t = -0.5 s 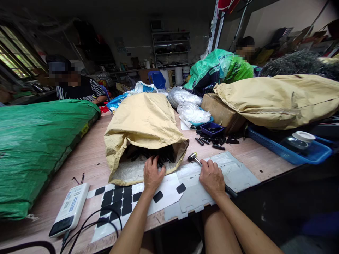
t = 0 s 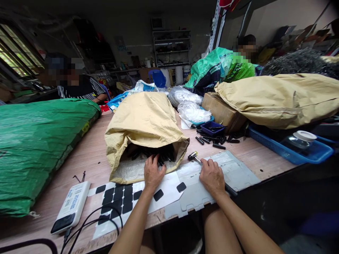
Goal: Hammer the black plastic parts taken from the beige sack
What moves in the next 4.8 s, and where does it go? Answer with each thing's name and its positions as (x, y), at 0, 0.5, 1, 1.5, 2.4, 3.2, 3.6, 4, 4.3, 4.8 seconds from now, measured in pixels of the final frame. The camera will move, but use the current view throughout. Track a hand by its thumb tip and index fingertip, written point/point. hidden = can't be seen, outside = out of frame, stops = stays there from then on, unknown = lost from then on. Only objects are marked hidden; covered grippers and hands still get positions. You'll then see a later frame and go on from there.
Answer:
small hammer with black grip: (209, 171) (209, 171) (209, 171) (209, 171) (209, 171) (209, 171) (209, 171) (209, 171) (209, 171) (203, 178)
long black plastic part: hidden hidden hidden hidden hidden (145, 160) (174, 173) (176, 176) stops
left hand: (162, 164)/(159, 154) (162, 164)/(159, 154) (162, 164)/(159, 154) (162, 164)/(159, 154) (162, 164)/(159, 155) (149, 163)/(145, 164) (173, 177)/(173, 174) (176, 180)/(176, 176) stops
right hand: (204, 167)/(202, 161) (203, 166)/(202, 161) (204, 167)/(202, 161) (204, 167)/(202, 161) (204, 166)/(202, 161) (203, 167)/(202, 162) (204, 167)/(202, 162) (204, 167)/(202, 162) (203, 167)/(202, 162) (202, 174)/(198, 171)

